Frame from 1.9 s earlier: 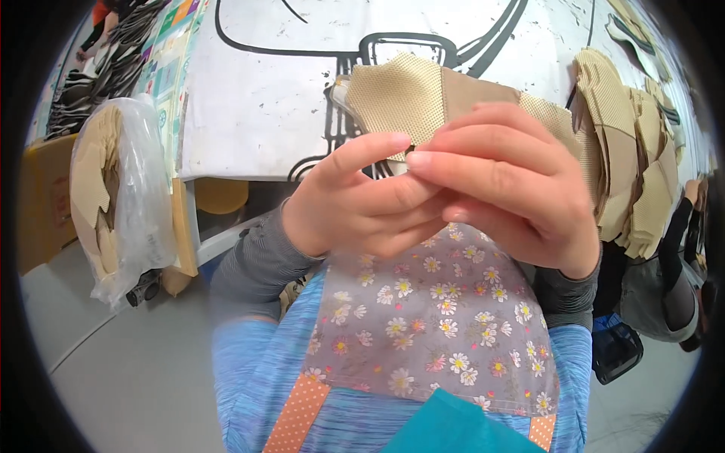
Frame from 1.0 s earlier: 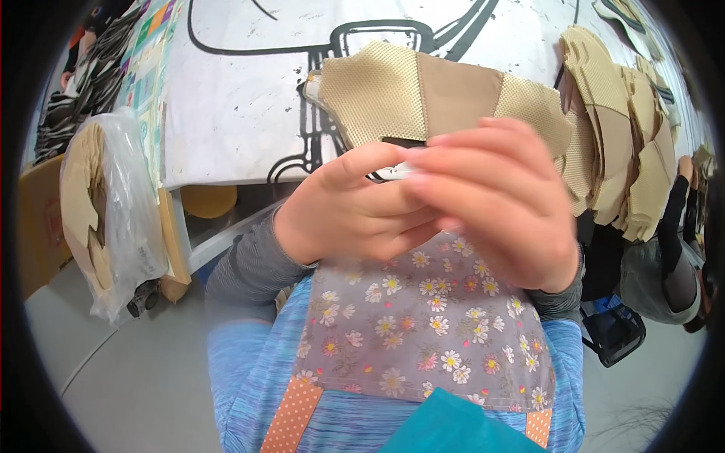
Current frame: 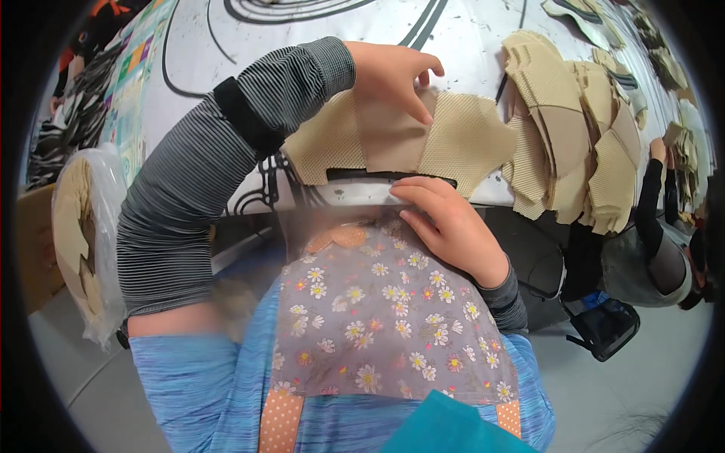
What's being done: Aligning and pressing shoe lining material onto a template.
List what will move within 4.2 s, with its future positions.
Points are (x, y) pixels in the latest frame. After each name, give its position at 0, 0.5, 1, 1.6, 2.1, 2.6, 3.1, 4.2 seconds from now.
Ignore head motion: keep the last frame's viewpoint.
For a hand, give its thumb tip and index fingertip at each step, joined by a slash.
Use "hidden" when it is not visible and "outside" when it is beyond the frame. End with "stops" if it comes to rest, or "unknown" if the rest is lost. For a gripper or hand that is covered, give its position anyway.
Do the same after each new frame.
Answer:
beige mesh shoe lining with black-edged backing piece: (394, 138) (398, 145) (410, 149) (417, 105) (391, 149) (395, 156) (393, 154) (405, 156)
left hand: (422, 118)/(432, 77) (422, 131)/(425, 108) (428, 130)/(420, 112) (360, 26)/outside (375, 88)/(363, 56) (380, 132)/(383, 100) (371, 130)/(376, 103) (363, 108)/(356, 51)
right hand: (410, 218)/(400, 194) (506, 147)/(519, 137) (486, 118)/(510, 110) (459, 126)/(446, 76) (399, 144)/(413, 88) (407, 147)/(413, 98) (415, 134)/(409, 113) (406, 130)/(403, 84)

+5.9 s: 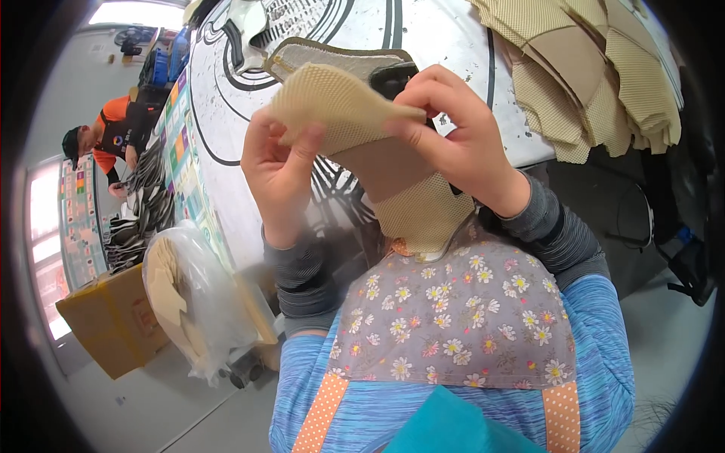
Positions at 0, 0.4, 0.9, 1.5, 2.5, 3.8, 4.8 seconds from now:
beige mesh shoe lining with black-edged backing piece: (387, 168) (392, 168) (395, 172) (395, 176) (396, 180) stops
left hand: (312, 125)/(283, 102) (301, 118)/(298, 137) (303, 116)/(293, 134) (302, 121)/(293, 137) (310, 130)/(292, 147) (308, 129)/(295, 143) (389, 106)/(371, 87)
right hand: (396, 119)/(403, 109) (407, 84)/(413, 93) (407, 85)/(423, 96) (410, 88)/(405, 67) (403, 100)/(402, 98) (391, 108)/(380, 102) (410, 73)/(397, 54)

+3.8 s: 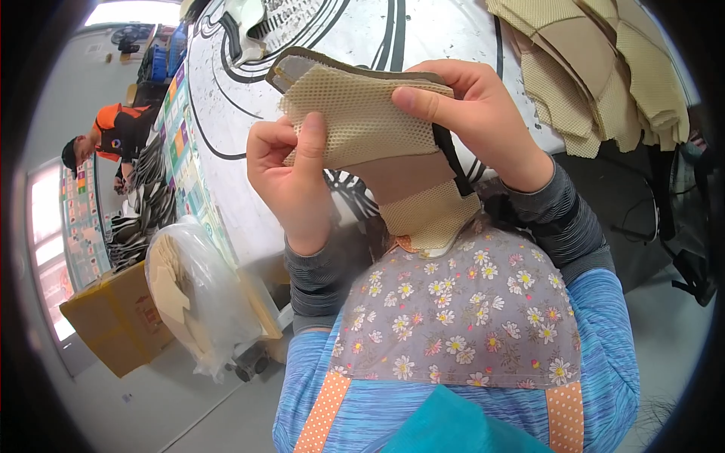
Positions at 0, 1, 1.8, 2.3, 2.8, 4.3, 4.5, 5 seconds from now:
beige mesh shoe lining with black-edged backing piece: (403, 176) (401, 179) (405, 180) (403, 161) (401, 164) (389, 149) (398, 142) (393, 148)
left hand: (310, 122)/(295, 138) (395, 97)/(375, 78) (372, 74)/(378, 62) (387, 80)/(364, 71) (370, 65)/(364, 61) (316, 49)/(330, 36) (318, 54)/(321, 39) (337, 69)/(317, 54)
right hand: (398, 100)/(386, 94) (418, 63)/(405, 42) (433, 30)/(421, 16) (412, 44)/(410, 31) (417, 76)/(403, 43) (450, 28)/(410, 10) (403, 88)/(402, 44) (379, 87)/(400, 39)

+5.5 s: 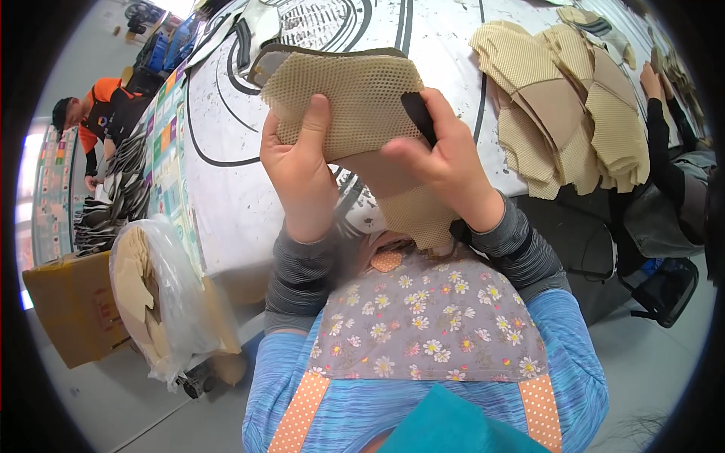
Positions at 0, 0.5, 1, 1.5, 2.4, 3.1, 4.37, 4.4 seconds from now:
beige mesh shoe lining with black-edged backing piece: (383, 172) (391, 179) (389, 184) (394, 182) (410, 185) (409, 163) (410, 229) (410, 228)
left hand: (317, 101)/(311, 84) (356, 133)/(346, 109) (343, 120)/(339, 98) (344, 123)/(347, 104) (351, 119)/(359, 105) (363, 130)/(366, 112) (395, 198)/(390, 148) (395, 198)/(390, 150)
right hand: (383, 135)/(405, 102) (377, 143)/(400, 112) (393, 124)/(404, 121) (389, 121)/(396, 108) (429, 78)/(406, 91) (425, 103)/(411, 99) (426, 191)/(415, 158) (430, 185)/(420, 151)

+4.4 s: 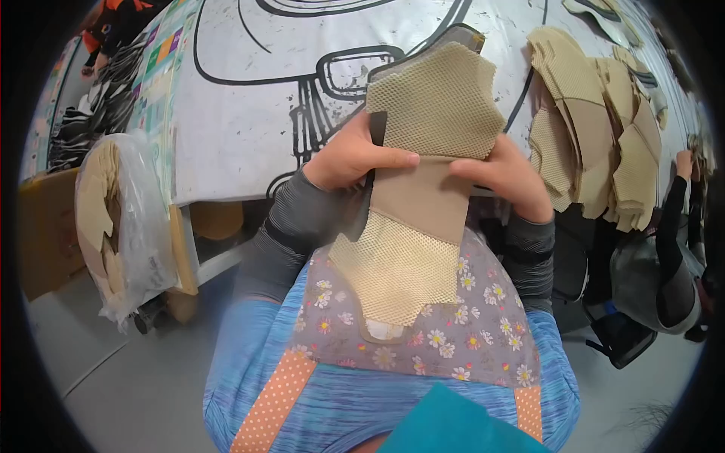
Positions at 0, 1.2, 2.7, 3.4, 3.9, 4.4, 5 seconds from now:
beige mesh shoe lining with black-edged backing piece: (421, 195) (422, 194) (429, 184) (420, 176) (413, 173) stops
left hand: (420, 159)/(423, 107) (432, 145)/(429, 104) (412, 97)/(428, 84) (419, 73)/(431, 68) (424, 82)/(431, 60) (405, 87)/(405, 72) (413, 84)/(417, 75)
right hand: (456, 157)/(452, 118) (453, 149)/(447, 134) (448, 78)/(459, 72) (443, 74)/(457, 66) (467, 69)/(482, 64) (454, 70)/(473, 63) (448, 90)/(485, 57)

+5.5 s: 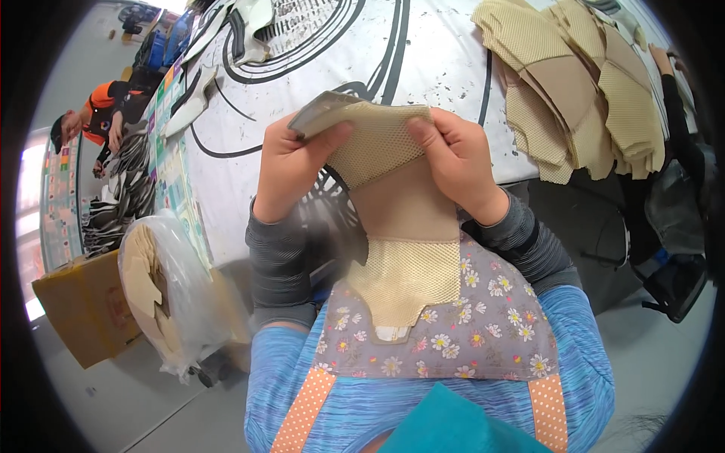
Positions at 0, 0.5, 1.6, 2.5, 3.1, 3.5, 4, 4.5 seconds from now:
beige mesh shoe lining with black-edged backing piece: (403, 204) (407, 205) (415, 204) (419, 202) (405, 191) (410, 162) (388, 125) (368, 111)
left hand: (347, 128)/(350, 109) (364, 126)/(356, 109) (354, 115)/(356, 94) (383, 131)/(372, 104) (351, 120)/(346, 100) (382, 132)/(372, 116) (362, 125)/(361, 110) (336, 117)/(335, 103)
right hand: (400, 138)/(405, 129) (399, 126)/(401, 110) (417, 64)/(415, 68) (414, 109)/(406, 101) (403, 118)/(400, 113) (414, 94)/(421, 89) (476, 51)/(466, 50) outside/(383, 440)

